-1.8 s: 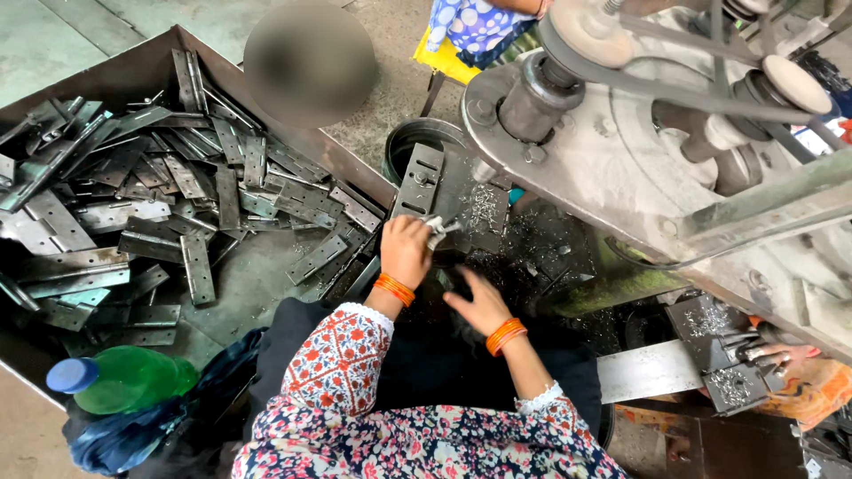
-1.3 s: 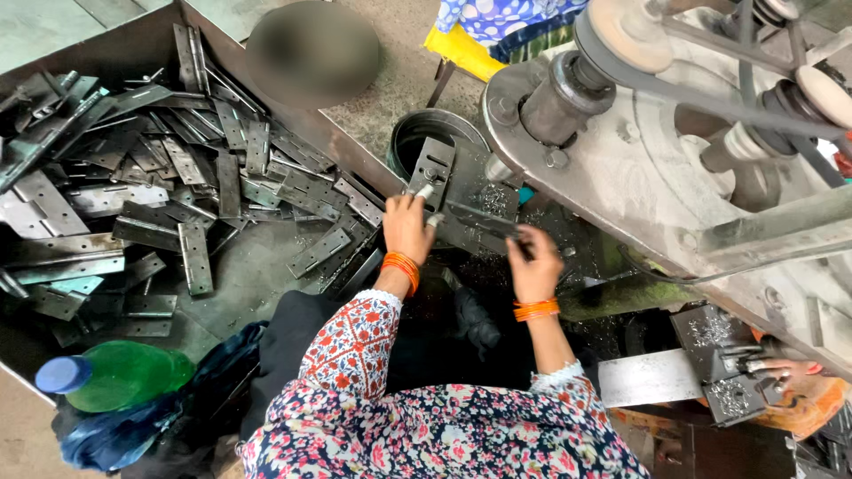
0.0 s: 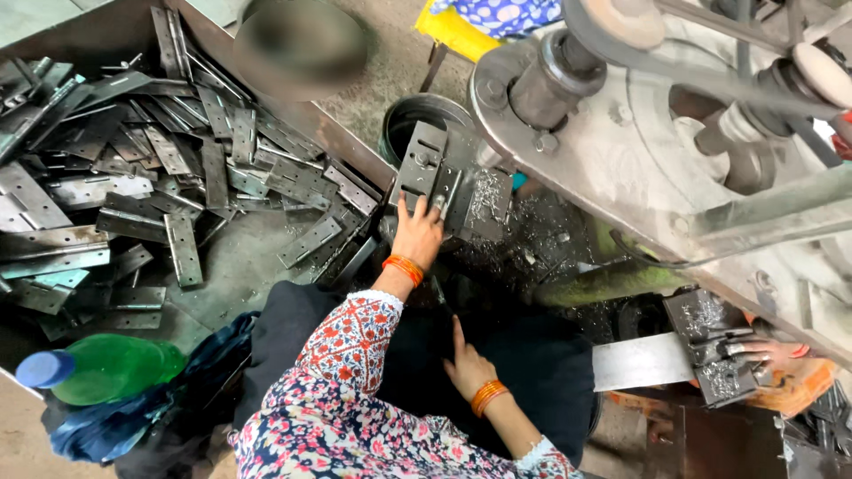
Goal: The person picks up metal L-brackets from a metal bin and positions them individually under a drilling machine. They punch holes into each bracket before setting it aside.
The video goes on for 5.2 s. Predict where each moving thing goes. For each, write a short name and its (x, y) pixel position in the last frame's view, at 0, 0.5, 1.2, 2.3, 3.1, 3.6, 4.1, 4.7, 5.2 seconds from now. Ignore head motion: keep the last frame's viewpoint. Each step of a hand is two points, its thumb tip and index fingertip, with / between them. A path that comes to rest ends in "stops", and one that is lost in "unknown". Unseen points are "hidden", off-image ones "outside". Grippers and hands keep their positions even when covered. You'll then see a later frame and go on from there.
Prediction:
steel hinge bracket: (447, 190) (448, 181) (446, 179) (452, 163) hidden hidden hidden hidden hidden
steel hinge bracket: hidden hidden hidden hidden hidden hidden hidden (324, 214) (437, 212)
drill lever with black grip: (450, 317) (446, 328) (441, 338) (444, 323) (455, 297) (451, 300) (447, 303) (447, 306) (456, 296)
left hand: (437, 231)/(437, 217) (439, 221)/(437, 212) (438, 218)/(436, 214) (394, 201)/(387, 169) (314, 221)/(312, 219) (305, 236)/(301, 226) (310, 243)/(301, 227) (320, 213)/(306, 196) (435, 248)/(434, 236)
right hand: (443, 368)/(459, 321) (440, 368)/(454, 322) (439, 381)/(449, 333) (441, 370)/(450, 320) (457, 329)/(464, 284) (451, 332)/(458, 289) (449, 337)/(456, 294) (452, 337)/(455, 295) (450, 330)/(456, 288)

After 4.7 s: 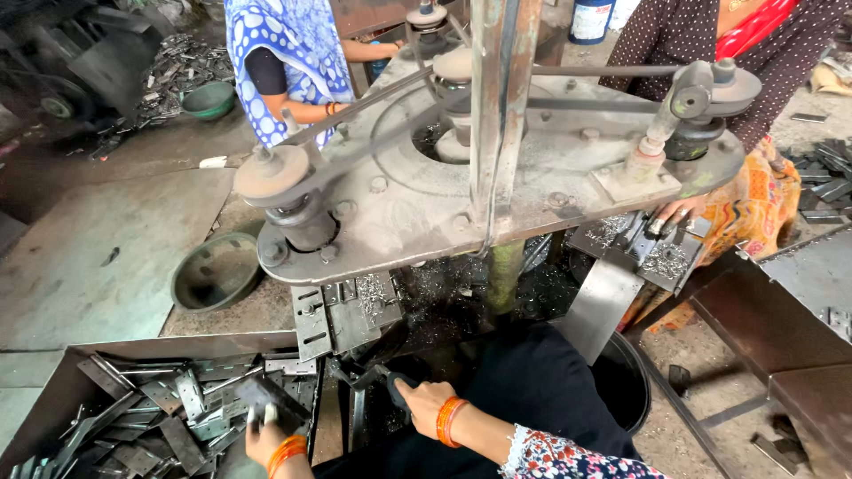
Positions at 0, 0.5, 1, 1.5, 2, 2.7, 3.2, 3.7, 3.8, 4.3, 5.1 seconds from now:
steel hinge bracket: (272, 399) (352, 325) (353, 311) (340, 318) (347, 321) (345, 316) (342, 303) (341, 305) (337, 302) (340, 312) (339, 310)
drill lever with black grip: (399, 390) (404, 375) (405, 370) (401, 391) (400, 397) (411, 406) (418, 407) (411, 410) (417, 414) (412, 400) (414, 404)
left hand: (267, 401)/(250, 398) (371, 351)/(366, 342) (359, 363)/(365, 337) (350, 374)/(352, 344) (348, 361)/(349, 353) (347, 352)/(346, 344) (348, 339)/(345, 334) (342, 328)/(342, 318) (342, 323)/(338, 313) (342, 328)/(338, 315) (347, 337)/(342, 326)
right hand: (418, 412)/(400, 377) (416, 406)/(399, 369) (424, 403)/(403, 362) (421, 420)/(400, 377) (421, 425)/(402, 382) (429, 439)/(411, 393) (441, 450)/(417, 405) (437, 441)/(411, 401) (452, 449)/(418, 409) (428, 431)/(409, 392) (431, 435)/(406, 394)

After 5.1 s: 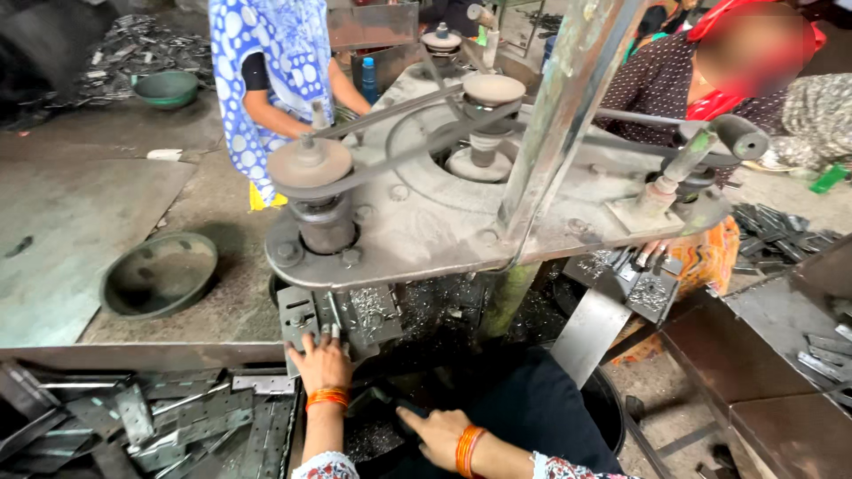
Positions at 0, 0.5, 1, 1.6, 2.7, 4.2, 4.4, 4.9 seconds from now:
steel hinge bracket: (334, 318) (344, 345) (346, 356) (367, 347) (339, 325) (336, 310) (332, 303) (330, 316)
left hand: (341, 346)/(335, 334) (347, 393)/(342, 364) (331, 381)/(321, 367) (327, 357)/(310, 340) (341, 364)/(339, 341) (336, 335)/(335, 326) (334, 331)/(333, 318) (333, 341)/(331, 329)
right hand: (425, 448)/(401, 406) (423, 451)/(400, 405) (405, 423)/(398, 379) (406, 352)/(394, 334) (426, 446)/(417, 398) (420, 444)/(402, 397) (437, 470)/(415, 414) (430, 453)/(408, 404)

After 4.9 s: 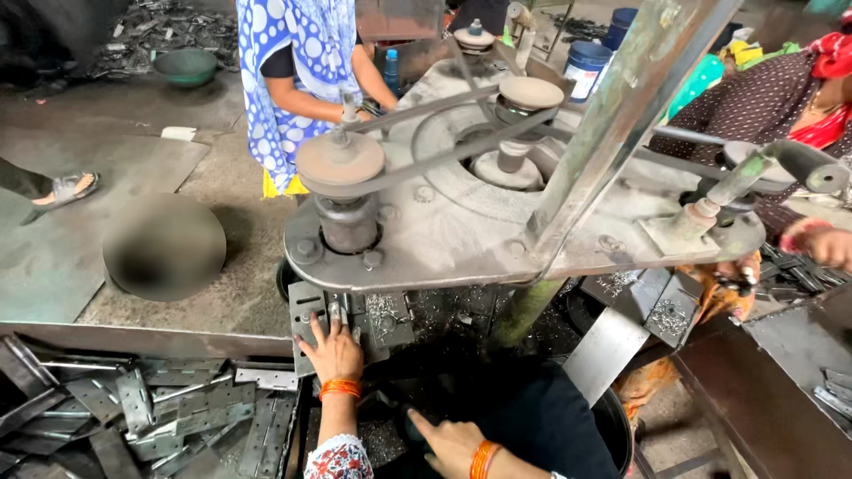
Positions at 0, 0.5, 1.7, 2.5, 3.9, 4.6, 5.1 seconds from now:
steel hinge bracket: (269, 434) (269, 434) (267, 406) (292, 362) (342, 320) stops
drill lever with black grip: (413, 423) (417, 429) (399, 410) (394, 417) (402, 417) (399, 406) (415, 427)
left hand: (344, 336)/(342, 323) (335, 330)/(317, 309) (251, 419)/(239, 413) (284, 388)/(274, 366) (347, 358)/(345, 342) (345, 362)/(347, 345) (347, 359)/(345, 350)
right hand: (434, 460)/(415, 407) (437, 463)/(421, 418) (415, 442)/(399, 395) (411, 445)/(395, 398) (421, 446)/(408, 393) (414, 430)/(403, 382) (429, 468)/(416, 414)

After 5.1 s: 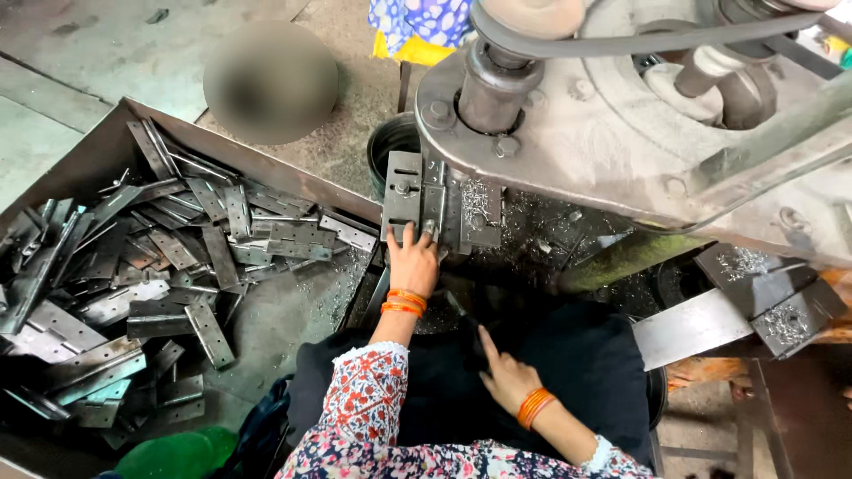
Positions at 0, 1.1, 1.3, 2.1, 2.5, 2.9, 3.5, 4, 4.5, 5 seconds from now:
steel hinge bracket: (442, 217) (442, 196) (438, 187) (439, 191) (441, 212) (442, 241) (447, 241) (435, 253) (434, 256) (441, 259)
left hand: (431, 251)/(430, 242) (434, 239)/(433, 222) (433, 234)/(431, 224) (432, 215)/(431, 204) (441, 248)/(433, 233) (430, 291)/(433, 264) (429, 274)/(431, 252) (416, 277)/(414, 256) (411, 274)/(409, 254) (414, 264)/(409, 251)
right hand: (481, 374)/(483, 325) (479, 374)/(478, 325) (479, 377)/(477, 326) (482, 382)/(477, 331) (480, 360)/(476, 311) (483, 363)/(479, 314) (484, 367)/(480, 318) (484, 367)/(480, 318) (478, 367)/(479, 318) (469, 338)/(478, 292)

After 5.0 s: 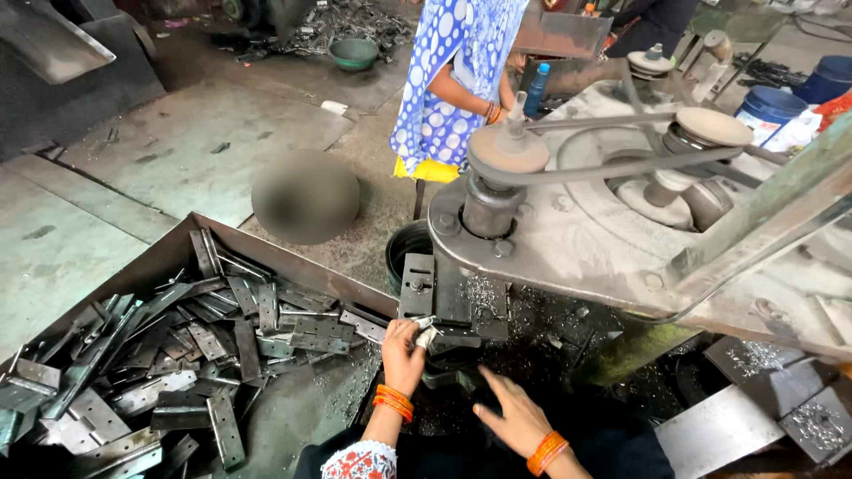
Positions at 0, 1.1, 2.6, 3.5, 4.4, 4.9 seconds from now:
steel hinge bracket: (449, 331) (469, 328) (449, 311) (448, 299) (449, 288) (447, 292)
drill lever with black grip: (485, 394) (494, 415) (480, 375) (489, 422) (482, 432) (480, 446)
left hand: (424, 336)/(420, 324) (423, 321)/(416, 301) (439, 350)/(440, 329) (441, 331)/(438, 325) (442, 323)/(440, 313) (442, 314)/(441, 309)
right hand: (477, 409)/(484, 364) (504, 347)/(509, 335) (482, 385)/(481, 353) (505, 472)/(486, 413) (489, 466)/(481, 428) (491, 469)/(480, 430)

